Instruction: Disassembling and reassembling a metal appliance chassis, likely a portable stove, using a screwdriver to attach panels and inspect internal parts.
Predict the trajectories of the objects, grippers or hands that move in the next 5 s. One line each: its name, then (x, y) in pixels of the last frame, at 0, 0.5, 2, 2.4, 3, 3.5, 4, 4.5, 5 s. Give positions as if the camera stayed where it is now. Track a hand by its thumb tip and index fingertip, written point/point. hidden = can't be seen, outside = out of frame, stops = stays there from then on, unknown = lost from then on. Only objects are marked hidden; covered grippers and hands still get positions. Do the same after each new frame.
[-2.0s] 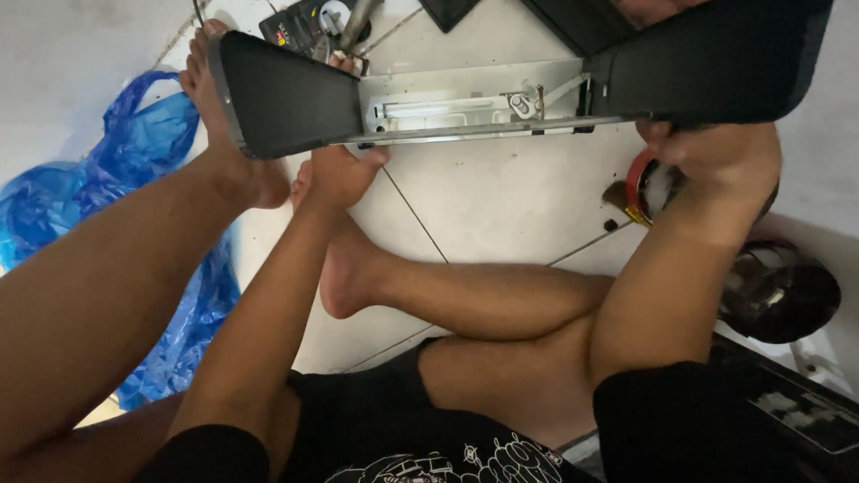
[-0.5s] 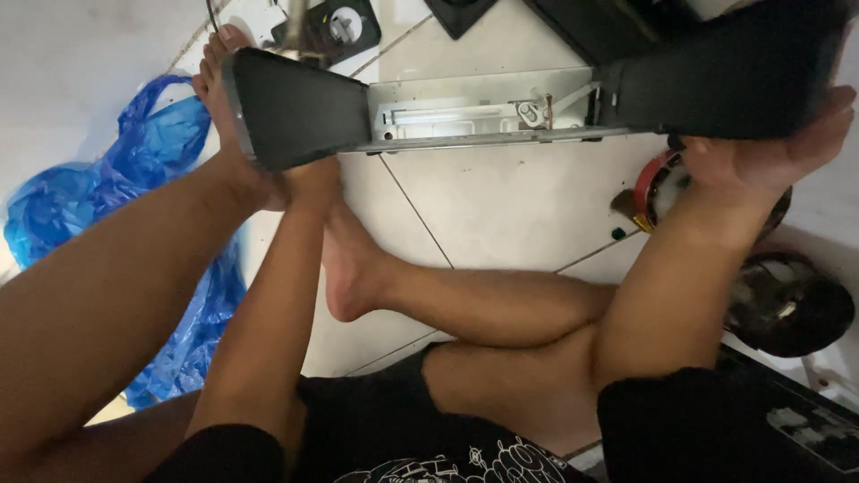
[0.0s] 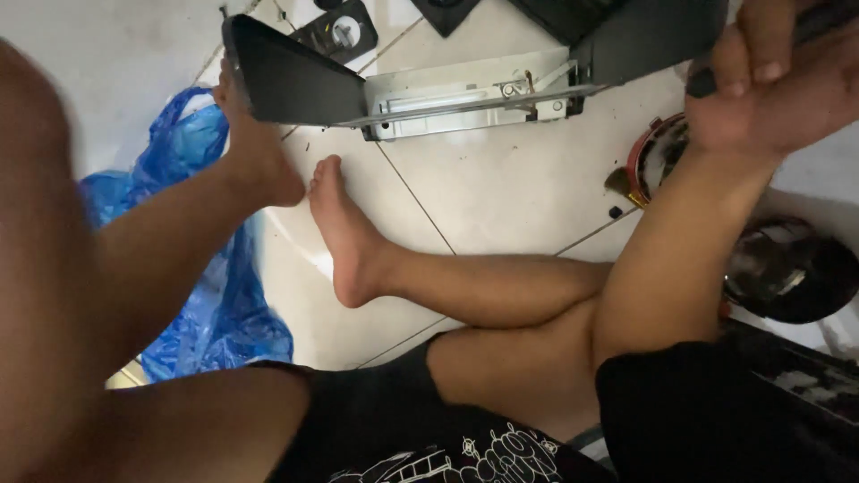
metal burner head with tube: (318, 59) (354, 90) (428, 48) (451, 68) (348, 8) (366, 47) (425, 23) (451, 32) (438, 30)
black-handled screwdriver: (785, 38) (736, 164) (522, 150) (478, 162) (487, 140) (470, 153) (531, 156) (526, 145) (525, 139)
left hand: (167, 98)/(132, 57) (259, 127)/(282, 141) (399, 145)/(329, 9) (432, 147)/outside (384, 106)/outside (405, 125)/outside (424, 142)/outside (412, 141)/outside (402, 118)/outside
right hand: outside (655, 160)/(753, 57) (475, 149)/(461, 118) (464, 167)/(420, 177) (474, 175)/(473, 112) (449, 194)/(448, 106) (469, 204)/(488, 148) (483, 185)/(500, 137) (480, 183)/(496, 134)

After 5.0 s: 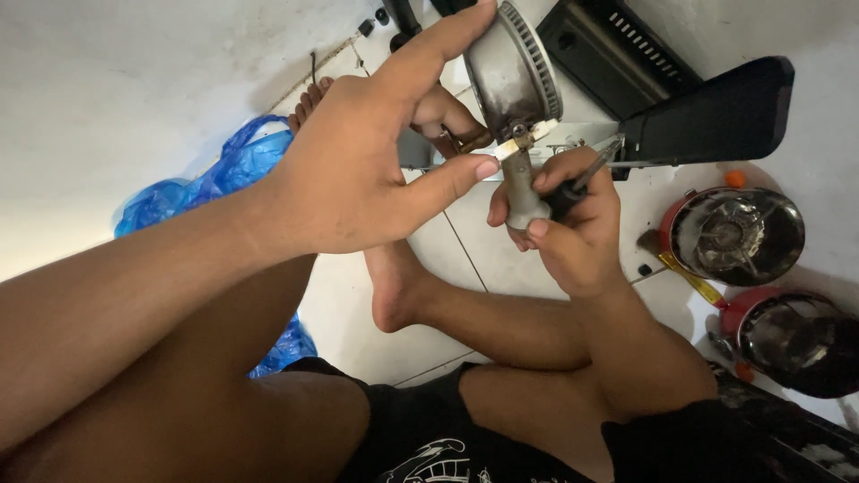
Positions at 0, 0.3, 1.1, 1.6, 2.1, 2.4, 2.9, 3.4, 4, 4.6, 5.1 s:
metal burner head with tube: (514, 97) (518, 97) (501, 97) (502, 89) outside (519, 39) (516, 41) (520, 39) (531, 39) (525, 44) (527, 46)
black-handled screwdriver: (574, 190) (580, 179) (572, 199) (576, 193) (597, 115) (592, 101) (566, 98) (587, 96) (632, 162) (581, 115) (594, 123)
left hand: (475, 163)/(473, 10) (478, 170)/(479, 12) (491, 139)/(499, 110) (495, 169)/(490, 26) (497, 55)/outside (498, 78)/outside (499, 76)/outside (504, 78)/outside (513, 88)/outside (508, 91)/outside (512, 98)/outside
right hand: (530, 224)/(549, 184) (551, 221)/(556, 177) (526, 231)/(533, 187) (529, 221)/(531, 177) (580, 170)/(610, 90) (580, 145)/(628, 82) (571, 138)/(592, 86) (589, 144)/(613, 94) (610, 171)/(650, 129) (582, 156)/(609, 108) (593, 154)/(616, 108)

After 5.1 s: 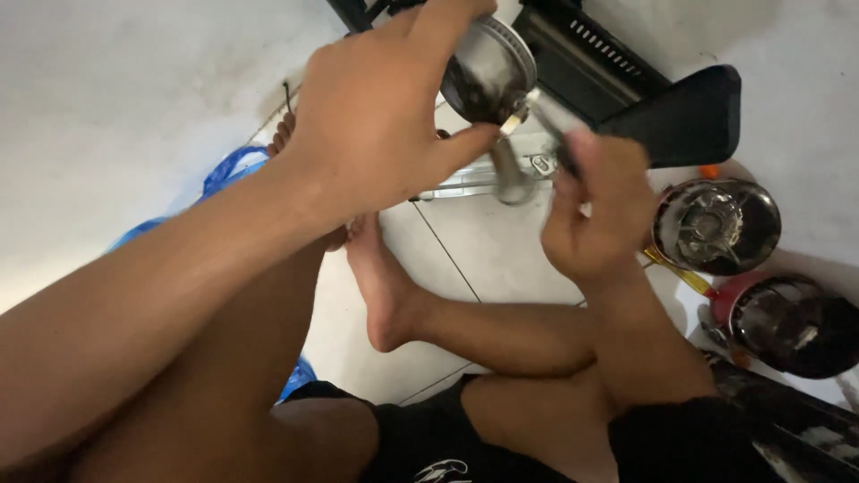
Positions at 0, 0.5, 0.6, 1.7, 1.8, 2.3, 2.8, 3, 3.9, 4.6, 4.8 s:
metal burner head with tube: (490, 83) (504, 83) (504, 102) (484, 215) (473, 182) (470, 131) (441, 122) (385, 92) (551, 255) (499, 301) (469, 288)
black-handled screwdriver: (561, 144) (638, 133) (651, 121) (632, 145) (619, 149) (600, 221) (636, 206) (736, 267) (618, 281) (550, 301) (537, 291)
left hand: (482, 128)/outside (487, 130)/(473, 10) (496, 148)/(458, 80) (489, 296)/(500, 167) (488, 256)/(486, 136) (489, 190)/(477, 90) (475, 183)/(453, 66) (450, 145)/(395, 0) (498, 291)/(601, 226) (477, 373)/(510, 291) (421, 334)/(440, 275)
right hand: (564, 171)/(579, 130) (588, 168)/(651, 111) (614, 151)/(654, 102) (616, 166)/(620, 149) (630, 175)/(636, 140) (581, 224)/(581, 186) (616, 222)/(630, 169) (692, 246)/(722, 230) (599, 286)/(598, 279) (540, 282)/(525, 273) (522, 268)/(511, 273)

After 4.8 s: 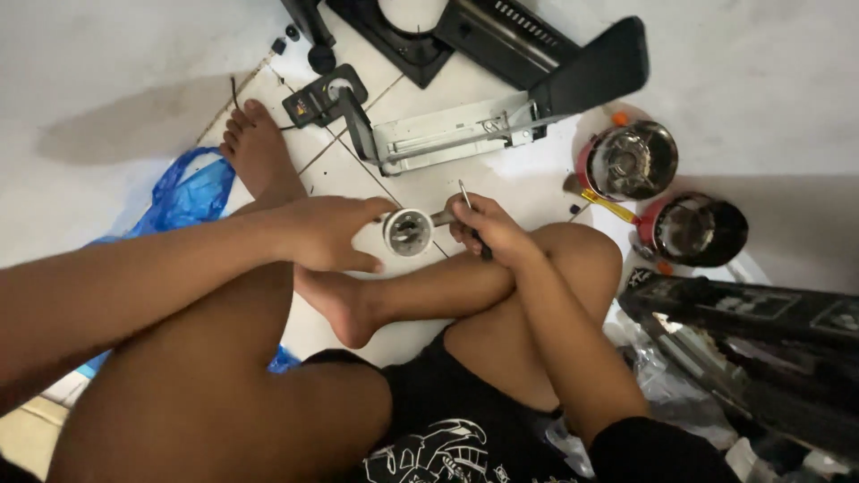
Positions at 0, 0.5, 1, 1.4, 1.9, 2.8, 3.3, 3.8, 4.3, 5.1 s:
black and silver stove chassis: (459, 131) (459, 131) (440, 131) (440, 143) (446, 165) (430, 177) (427, 184) (434, 187) (431, 171) (435, 191)
metal burner head with tube: (413, 229) (410, 205) (408, 204) (405, 206) (391, 223) (381, 249) (382, 311) (450, 250) (445, 120) (451, 158)
black-handled screwdriver: (474, 221) (471, 197) (467, 196) (462, 199) (452, 216) (433, 247) (422, 333) (540, 245) (531, 126) (525, 156)
left hand: (377, 267)/(385, 215) (358, 238)/(348, 229) (378, 177)/(359, 97) (375, 190)/(362, 135) (356, 208)/(366, 163) (337, 253)/(346, 167) (329, 234)/(343, 186) (320, 229)/(340, 202) (337, 219)/(338, 193) (327, 195)/(347, 187)
right hand: (457, 202)/(449, 211) (456, 193)/(453, 200) (455, 193)/(451, 201) (452, 202)/(449, 210) (429, 218)/(437, 212) (419, 258)/(421, 237) (405, 351)/(407, 327) (523, 236)/(518, 228) (515, 110)/(509, 118) (514, 139)/(506, 141)

